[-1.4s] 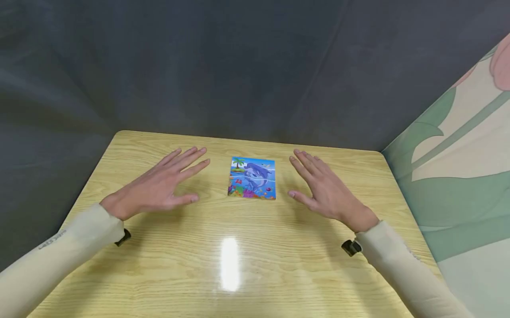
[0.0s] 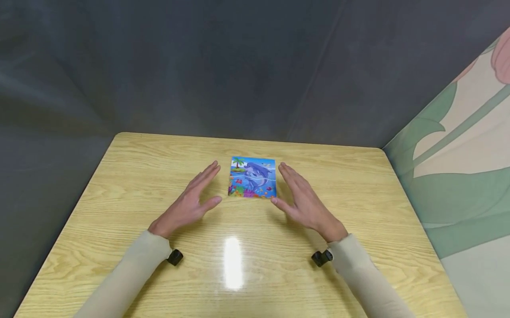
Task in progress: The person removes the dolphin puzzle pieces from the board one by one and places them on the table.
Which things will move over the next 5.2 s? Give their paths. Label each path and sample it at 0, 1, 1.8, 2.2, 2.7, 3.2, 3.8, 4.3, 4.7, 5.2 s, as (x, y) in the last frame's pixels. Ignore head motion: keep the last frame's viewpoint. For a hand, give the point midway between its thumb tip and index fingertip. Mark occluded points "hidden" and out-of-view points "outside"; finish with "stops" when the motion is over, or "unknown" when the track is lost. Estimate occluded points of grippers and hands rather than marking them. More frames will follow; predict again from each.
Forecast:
left hand: (225, 183) (233, 177) (240, 171) (241, 166) (244, 166) (246, 166) (248, 167) (244, 165) (243, 164) (241, 161)
right hand: (282, 183) (274, 179) (266, 183) (266, 184) (266, 184) (265, 184) stops

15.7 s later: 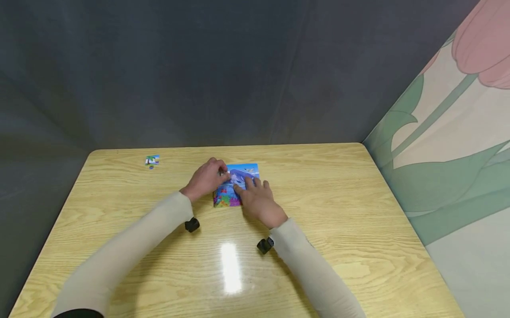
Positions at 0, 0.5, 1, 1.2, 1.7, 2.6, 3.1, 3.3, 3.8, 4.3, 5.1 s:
dolphin head puzzle piece: (237, 170) (237, 170) (237, 169) (237, 169) (237, 169) (238, 169) (231, 162) (224, 160) (198, 157) (178, 154) (171, 157)
left hand: (234, 174) (239, 172) (239, 171) (239, 170) (240, 169) (239, 169) (230, 160) (223, 158) (198, 154) (177, 151) (171, 154)

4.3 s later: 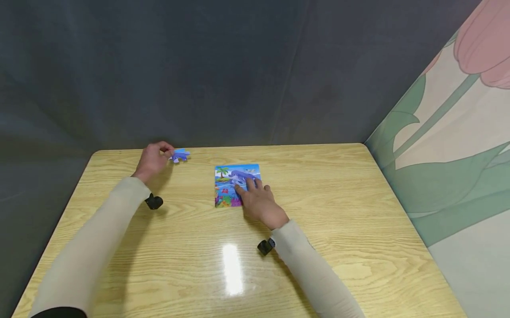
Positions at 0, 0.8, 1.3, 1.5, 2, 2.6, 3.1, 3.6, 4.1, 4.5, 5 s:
dolphin head puzzle piece: (180, 155) (173, 157) stops
left hand: (178, 151) (173, 154) (173, 154) (173, 153) (171, 152) (166, 157) (169, 161) (184, 160) (220, 169) (239, 174) (253, 170)

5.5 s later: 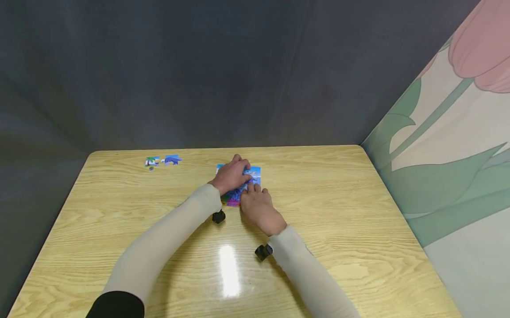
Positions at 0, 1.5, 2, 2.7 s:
sky and dolphin back puzzle piece: (253, 172) (250, 173) (234, 169) (212, 171)
left hand: (256, 173) (254, 168) (241, 162) (218, 166)

